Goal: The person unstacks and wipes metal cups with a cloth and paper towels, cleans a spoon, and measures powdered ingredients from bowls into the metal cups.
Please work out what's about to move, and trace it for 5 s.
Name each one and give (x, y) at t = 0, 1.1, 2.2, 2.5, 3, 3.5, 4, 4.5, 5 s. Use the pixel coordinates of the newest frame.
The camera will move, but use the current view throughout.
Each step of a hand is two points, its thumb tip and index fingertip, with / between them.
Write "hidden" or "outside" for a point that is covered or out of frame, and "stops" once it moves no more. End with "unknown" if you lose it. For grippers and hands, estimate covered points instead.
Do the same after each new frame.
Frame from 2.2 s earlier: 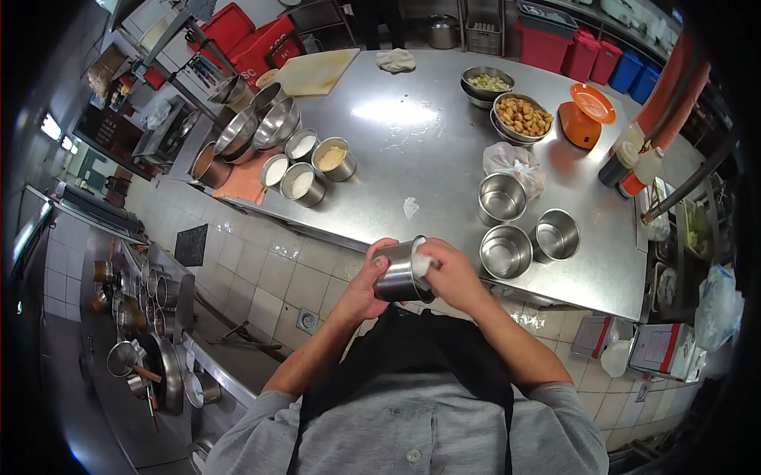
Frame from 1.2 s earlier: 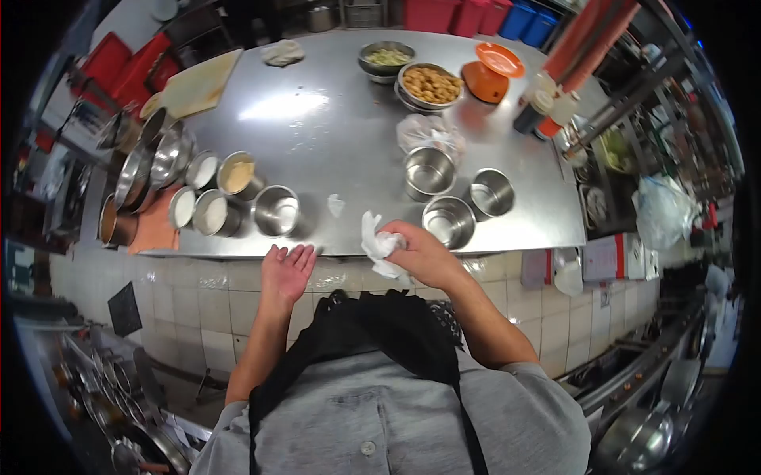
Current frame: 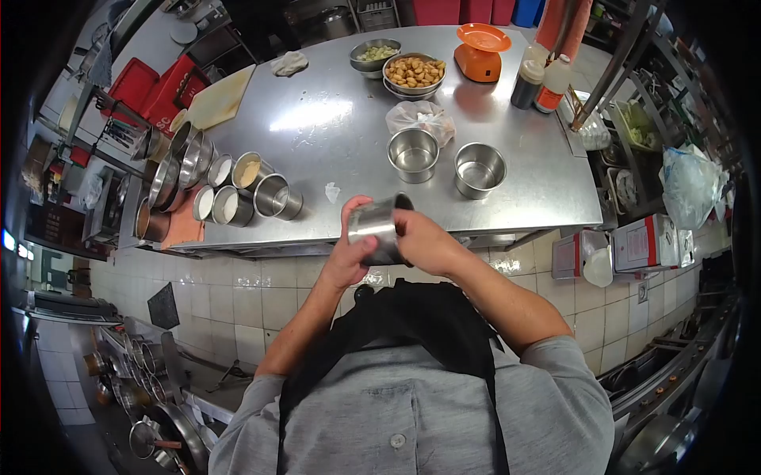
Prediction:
steel cup: (380, 230) (317, 223) (272, 190) stops
steel cup: (413, 154) (413, 154) (359, 232) (376, 240) (380, 243) (314, 252) (290, 224) (305, 208) (305, 208)
steel cup: (479, 170) (479, 170) (479, 170) (479, 170) (479, 170) (479, 170) (478, 168) (348, 238) (352, 253)
white paper towel: hidden (306, 241) (400, 231) (396, 244) (367, 236) (342, 229) (467, 205) (361, 274) (360, 253)
left hand: (368, 236)/(369, 202) (291, 240)/(330, 229) (352, 245)/(342, 205) (362, 248)/(363, 210) (368, 241)/(371, 211) (283, 256)/(313, 244) (284, 231)/(302, 231) (314, 234)/(355, 232) (333, 255)/(344, 229)
right hand: (388, 246)/(371, 232) (312, 248)/(314, 246) (400, 240)/(399, 227) (384, 253)/(374, 240) (386, 268)/(378, 258) (343, 235)/(336, 224) (479, 208)/(477, 197) (372, 279)/(361, 264) (355, 269)/(345, 259)

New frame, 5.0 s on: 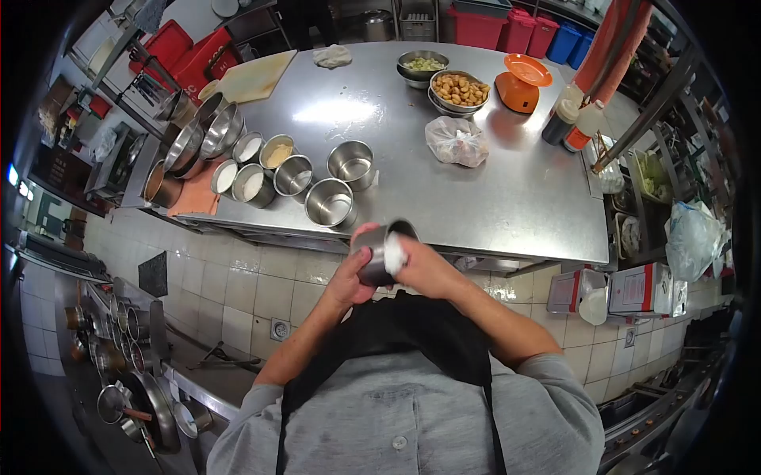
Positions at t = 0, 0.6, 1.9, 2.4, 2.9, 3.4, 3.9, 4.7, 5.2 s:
steel cup: (382, 253) (388, 258) (299, 219) (294, 215) (294, 215) (293, 211) (337, 172) stops
white paper towel: (395, 254) hidden (390, 131) (367, 73) (401, 171) (314, 127) (416, 166) (513, 197) (525, 182)
left hand: (367, 252)/(377, 228) (375, 244)/(388, 234) (285, 233)/(289, 231) (280, 232)/(290, 230) (280, 235)/(292, 231) (279, 234)/(291, 231) (293, 228)/(310, 229) (329, 215)/(341, 218) (303, 286)/(295, 283)
right hand: (387, 269)/(379, 257) (393, 262)/(385, 249) (400, 147)/(403, 137) (370, 85)/(370, 83) (422, 187)/(416, 189) (328, 136)/(320, 139) (430, 208)/(417, 183) (414, 206)/(432, 174) (525, 199)/(537, 188)

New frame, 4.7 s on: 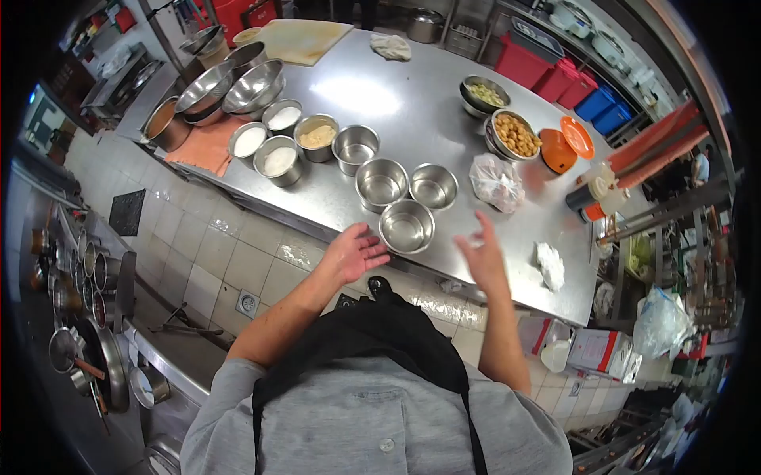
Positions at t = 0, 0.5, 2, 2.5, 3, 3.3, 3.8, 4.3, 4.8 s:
white paper towel: (549, 265) (553, 248) (561, 283) (545, 302) (498, 435) outside outside outside outside
white paper towel: hidden hidden hidden hidden (509, 390) (490, 418) outside outside outside
left hand: (365, 224)/(373, 227) (305, 280)/(295, 274) (537, 273)/(536, 267) (532, 294)/(530, 286) (511, 386)/(519, 388) (498, 415)/(504, 415) outside outside outside
right hand: (460, 244)/(482, 217) (542, 257)/(555, 251) (547, 280)/(550, 269) (537, 306)/(538, 299) (492, 437)/(501, 432) outside outside outside outside

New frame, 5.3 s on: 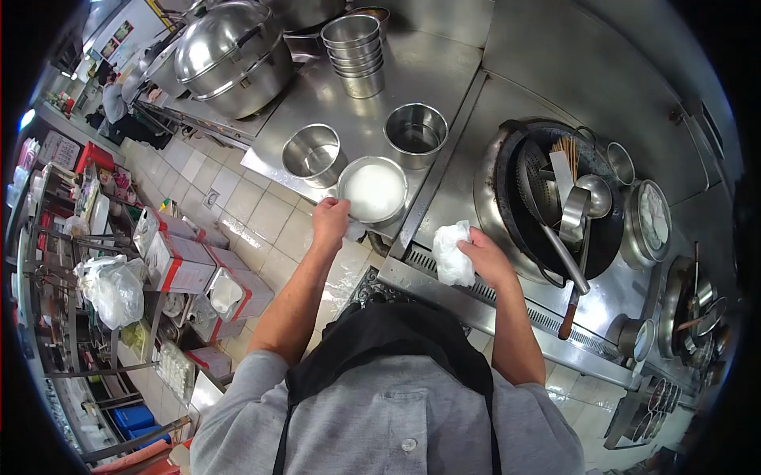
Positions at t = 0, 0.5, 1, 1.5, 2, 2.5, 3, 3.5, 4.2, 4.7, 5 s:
white paper towel: (453, 253) (379, 202) (369, 201) (383, 189) hidden hidden hidden hidden hidden hidden hidden
white paper towel: (353, 229) (297, 277) (291, 284) (314, 253) (345, 224) (331, 218) (363, 268) (423, 266) (469, 221) (406, 149) (403, 149)
steel pot of white liquid: (373, 192) (312, 235) (301, 244) (337, 213) (373, 190) stops
steel pot with dark interior: (416, 134) (416, 134) (416, 134) (416, 134) (416, 134) (416, 134) (416, 134) (416, 134) (416, 132) (392, 80) (391, 104)
left hand: (346, 203)/(347, 205) (287, 253)/(289, 256) (278, 262)/(280, 266) (306, 228)/(307, 236) (344, 200)/(344, 206) (320, 217)/(325, 222) (348, 283)/(337, 248) (395, 266)/(391, 251) (391, 122)/(390, 127) (362, 77)/(364, 81) (362, 100)/(363, 104)
right hand: (459, 244)/(451, 236) (390, 193)/(387, 182) (379, 216)/(380, 191) (370, 206)/(382, 212) (402, 188)/(406, 192) (412, 186)/(418, 194) (376, 265)/(368, 251) (434, 260)/(427, 251) (475, 216)/(476, 205) (415, 150)/(419, 140) (415, 167)/(414, 153)

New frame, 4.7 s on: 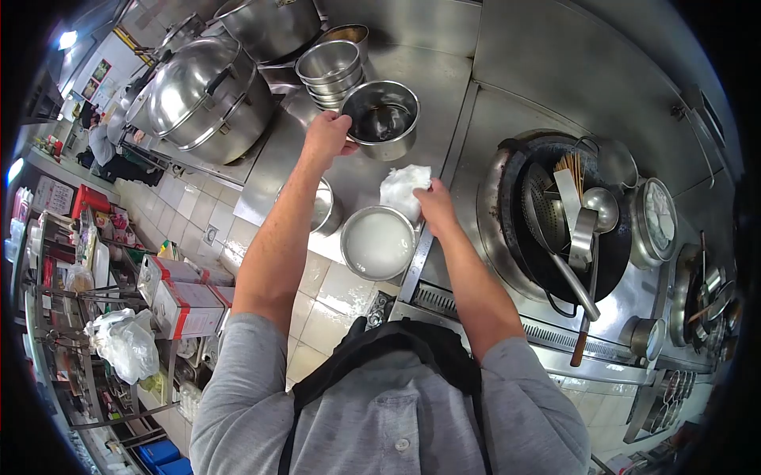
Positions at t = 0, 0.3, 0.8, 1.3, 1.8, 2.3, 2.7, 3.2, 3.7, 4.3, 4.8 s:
steel pot with dark interior: (380, 119) (382, 145) (399, 169) (401, 178) stops
empty steel pot: (321, 208) (321, 208) (321, 208) (321, 208) (321, 208) (260, 212) (286, 38) (337, 51) (350, 74) (350, 74) hidden
left hand: (348, 120)/(350, 123) (351, 145)/(352, 149) (367, 165)/(368, 169) (374, 172)/(372, 179) (355, 188)/(345, 184) (241, 232)/(251, 228) (280, 55)/(275, 59) (325, 62)/(330, 53) (497, 321)/(522, 296) (553, 431)/(557, 421) (654, 358)/(653, 350)
right hand: (414, 191)/(417, 178) (415, 210)/(414, 195) (444, 176)/(435, 183) (431, 185)/(429, 191) (445, 206)/(440, 210) (472, 308)/(468, 306) (496, 324)/(496, 321) (469, 368)/(472, 365) (481, 418)/(484, 416) (486, 474)/(487, 473) outside

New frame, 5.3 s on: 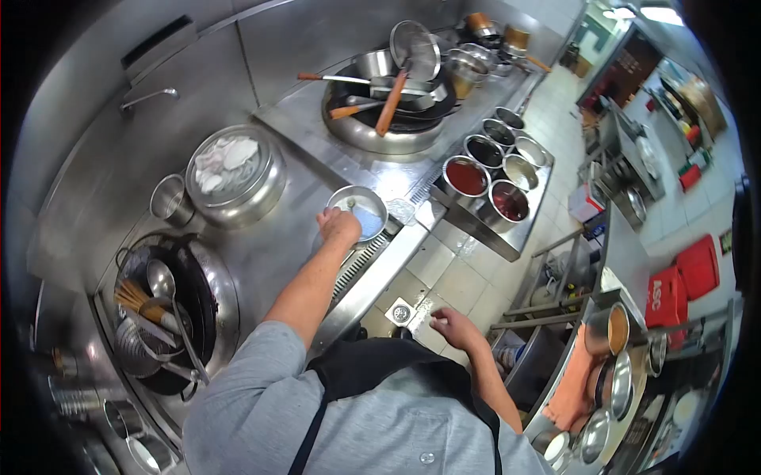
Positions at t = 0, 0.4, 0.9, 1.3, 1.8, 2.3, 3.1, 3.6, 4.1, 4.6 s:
small metal spoon: (351, 205) (347, 208) (317, 211) (326, 224) (331, 225) (306, 220) (297, 236) (291, 241) (310, 242) (300, 219)
blue sponge: (367, 221) (364, 215) (347, 205) (327, 200) (338, 186) (324, 238) (341, 221) (341, 221) (341, 221) hidden
left hand: (350, 223)/(347, 220) (343, 231)/(341, 229) (322, 227)/(327, 228) (338, 235)/(342, 234) (331, 251)/(337, 250) (309, 219)/(318, 222) (288, 246)/(293, 241) (320, 400)/(325, 404) (322, 353)/(325, 348) (300, 333)/(312, 343)
right hand: (433, 324)/(435, 315) (372, 227)/(371, 219) (342, 188)/(334, 201) (324, 209)/(321, 194) (340, 194)/(336, 190) (331, 243)/(321, 235) (303, 240)/(293, 239) (283, 251)/(278, 252) (299, 249)/(293, 246) (289, 210)/(284, 203)

